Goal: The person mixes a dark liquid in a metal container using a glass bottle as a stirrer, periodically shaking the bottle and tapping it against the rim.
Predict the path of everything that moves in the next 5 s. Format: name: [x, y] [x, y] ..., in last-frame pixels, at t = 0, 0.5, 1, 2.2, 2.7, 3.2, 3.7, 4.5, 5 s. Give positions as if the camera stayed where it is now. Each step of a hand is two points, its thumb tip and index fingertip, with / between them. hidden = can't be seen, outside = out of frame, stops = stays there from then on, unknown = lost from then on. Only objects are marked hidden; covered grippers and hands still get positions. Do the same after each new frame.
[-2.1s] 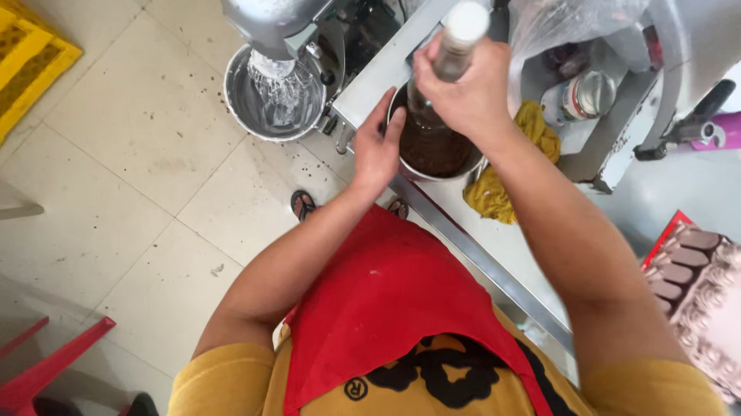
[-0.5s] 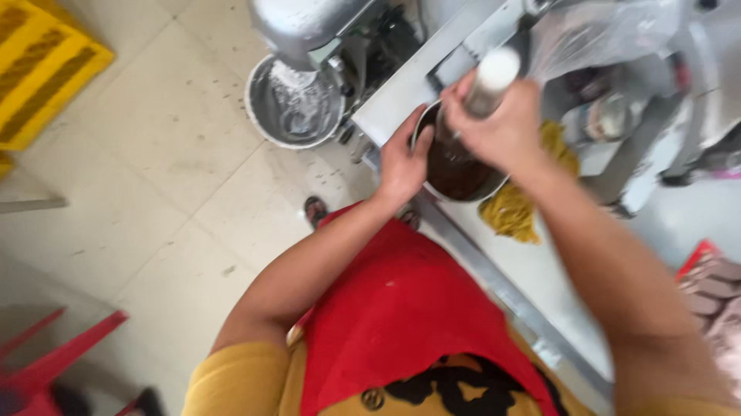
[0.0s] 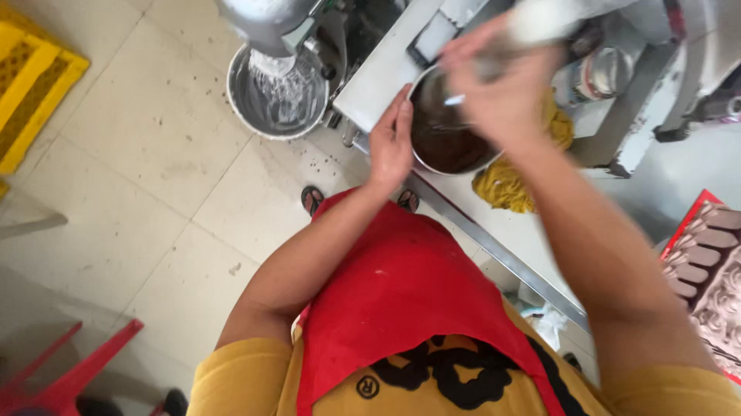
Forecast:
glass bottle with white cap: [486, 72] [458, 71] [447, 100] [530, 103] [554, 106] [520, 101] [538, 110] stops
round metal container: [457, 120] [437, 114] [451, 130] [468, 137] [465, 127] [463, 130] [468, 125] [458, 133] [467, 129]
left hand: [406, 104]/[408, 87] [392, 81]/[401, 65] [406, 93]/[415, 82] [564, 83]/[527, 112] [593, 94]/[556, 113] [571, 78]/[535, 97] [588, 83]/[544, 108] [585, 83]/[550, 102] [571, 100]/[534, 119]
right hand: [475, 48]/[490, 44] [439, 41]/[455, 37] [428, 81]/[445, 79] [508, 144]/[535, 115] [514, 116]/[524, 106] [505, 136]/[516, 138] [515, 120]/[531, 115] [514, 156]/[522, 157] [500, 163]/[507, 163]

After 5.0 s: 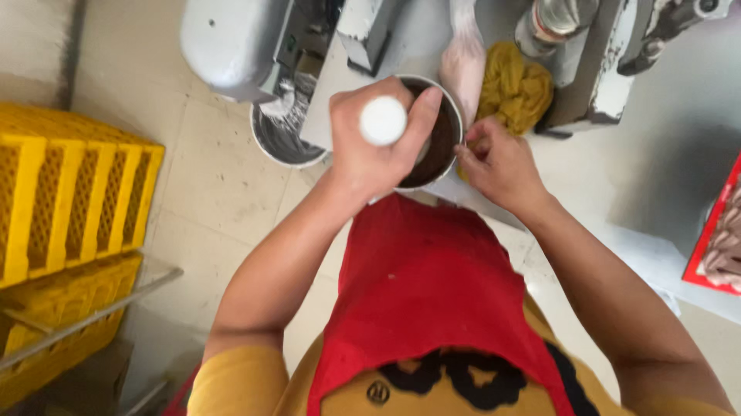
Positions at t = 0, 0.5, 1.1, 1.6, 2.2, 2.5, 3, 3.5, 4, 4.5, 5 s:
glass bottle with white cap: [389, 129] [387, 127] [398, 119] [381, 124] [379, 147] [403, 127] [387, 135] [382, 156] [391, 153] stops
round metal container: [408, 134] [400, 122] [409, 136] [405, 129] [402, 141] [412, 141] [402, 132] [395, 164] [407, 151] stops
left hand: [416, 109]/[392, 137] [423, 96]/[400, 126] [428, 105]/[400, 133] [434, 97]/[406, 127] [419, 119]/[394, 148] [439, 104]/[410, 132] [430, 107]/[404, 136] [426, 106]/[401, 135] [433, 117]/[407, 143] [434, 105]/[409, 133] [424, 112]/[395, 144]
right hand: [450, 156]/[461, 152] [441, 156]/[450, 161] [454, 116]/[469, 111] [453, 120]/[468, 125] [449, 131]/[459, 136] [472, 108]/[483, 117] [464, 125]/[472, 136] [447, 132]/[457, 139] [460, 111]/[473, 108] [446, 134]/[459, 134] [455, 117]/[466, 127]

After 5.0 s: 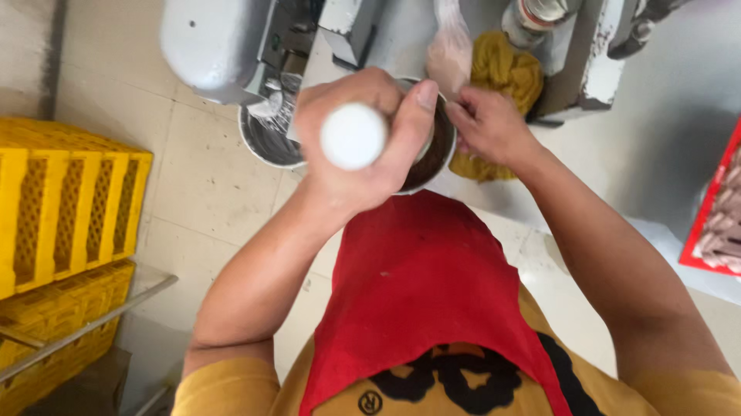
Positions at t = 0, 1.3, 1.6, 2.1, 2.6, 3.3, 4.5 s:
glass bottle with white cap: [377, 134] [384, 137] [392, 128] [385, 92] [369, 141] [366, 135] [338, 124]
round metal container: [401, 136] [395, 138] [394, 125] [399, 114] [396, 136] [402, 116] [395, 129]
left hand: [417, 89]/[387, 125] [429, 72]/[406, 100] [439, 81]/[412, 113] [429, 61]/[402, 92] [417, 96]/[391, 125] [414, 91]/[382, 124] [339, 117]/[339, 102]
right hand: [450, 96]/[462, 107] [443, 157]/[456, 170] [438, 115]/[446, 122] [445, 115]/[455, 136] [444, 160]/[447, 184] [443, 159]/[446, 188] [314, 111]/[312, 103]

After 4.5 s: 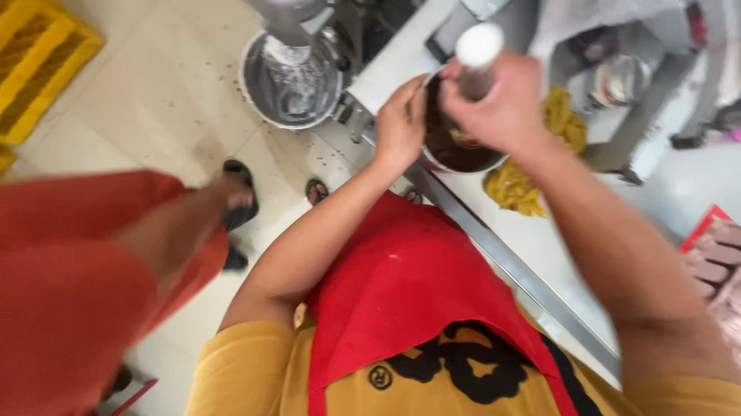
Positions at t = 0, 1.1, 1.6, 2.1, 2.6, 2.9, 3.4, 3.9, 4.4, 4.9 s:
glass bottle with white cap: [468, 88] [505, 64] [499, 70] [493, 58] [510, 88] [492, 124] [504, 110] [519, 86] [527, 93] [490, 61]
round metal container: [465, 122] [469, 96] [473, 97] [471, 105] [472, 116] [475, 113] [474, 102] [474, 103] [480, 104] [473, 110]
left hand: [420, 88]/[422, 75] [448, 49]/[450, 51] [431, 99]/[419, 79] [426, 87]/[426, 71] [450, 57]/[458, 56] [422, 84]/[425, 70] [422, 68]/[433, 62] [464, 51]/[460, 45] [435, 95]/[432, 72] [420, 78]/[424, 59]
right hand: [451, 65]/[457, 56] [499, 74]/[515, 67] [549, 4]/outside outside/[513, 11] [475, 97]/[487, 86] [455, 117]/[470, 108] [458, 102]/[474, 89] [498, 105]/[511, 92] [562, 29]/[568, 29] outside/[514, 7]

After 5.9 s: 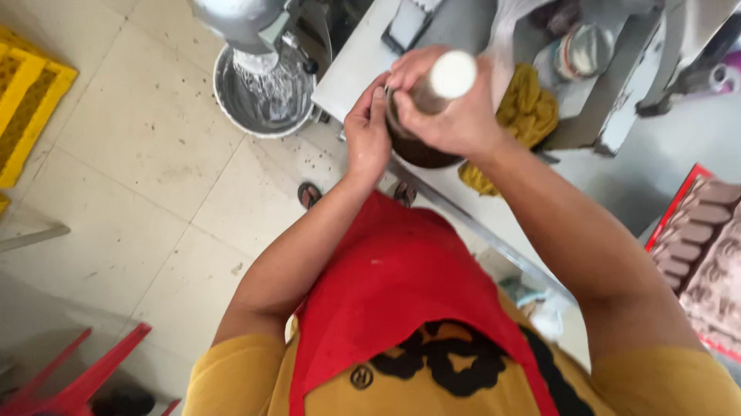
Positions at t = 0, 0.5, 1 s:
glass bottle with white cap: [428, 97] [469, 115] [457, 99]
round metal container: [433, 116] [428, 130] [438, 128]
left hand: [385, 89]/[394, 76] [404, 56]/[409, 59] [397, 82]/[400, 72]
right hand: [409, 90]/[420, 78] [420, 123]/[431, 112] [428, 77]/[442, 71]

